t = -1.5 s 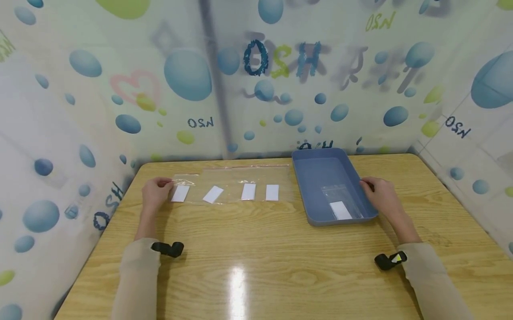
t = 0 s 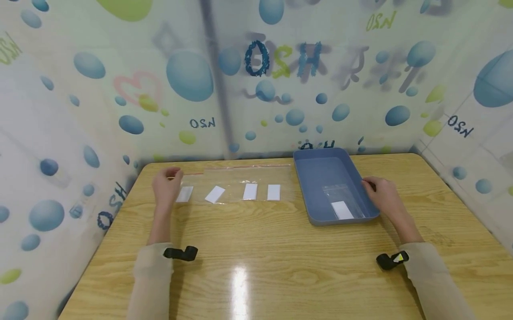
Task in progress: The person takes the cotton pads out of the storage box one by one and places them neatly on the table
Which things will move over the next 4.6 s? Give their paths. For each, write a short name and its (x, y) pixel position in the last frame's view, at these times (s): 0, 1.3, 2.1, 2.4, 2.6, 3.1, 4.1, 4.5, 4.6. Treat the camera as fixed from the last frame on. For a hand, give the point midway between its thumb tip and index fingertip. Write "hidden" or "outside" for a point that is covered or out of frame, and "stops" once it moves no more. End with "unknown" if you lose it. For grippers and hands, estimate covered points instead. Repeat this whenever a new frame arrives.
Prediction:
left hand: (176, 170) (219, 162) (255, 164) (272, 168) (282, 170) (302, 178) (324, 189) stops

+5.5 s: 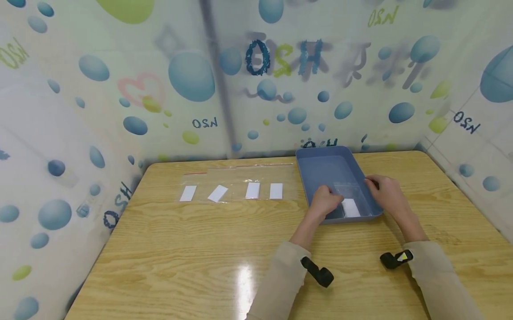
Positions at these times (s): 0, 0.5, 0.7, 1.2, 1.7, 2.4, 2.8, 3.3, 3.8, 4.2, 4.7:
cotton pad in clear plastic bag: (348, 201) (351, 200) (351, 200) (351, 199) (351, 195) (355, 191) (351, 189) (342, 190) (323, 190) (312, 191) (300, 194)
left hand: (336, 198) (340, 195) (339, 195) (337, 195) (338, 189) (343, 185) (340, 184) (331, 185) (312, 185) (300, 187) (287, 190)

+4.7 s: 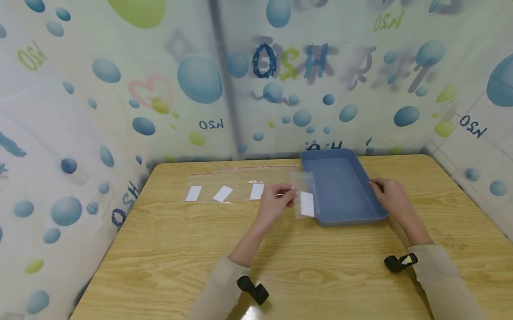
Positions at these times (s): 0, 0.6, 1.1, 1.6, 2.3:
cotton pad in clear plastic bag: (305, 196) (293, 206) (290, 215) (285, 221) hidden
left hand: (292, 191) (280, 201) (272, 212) (266, 217) unknown

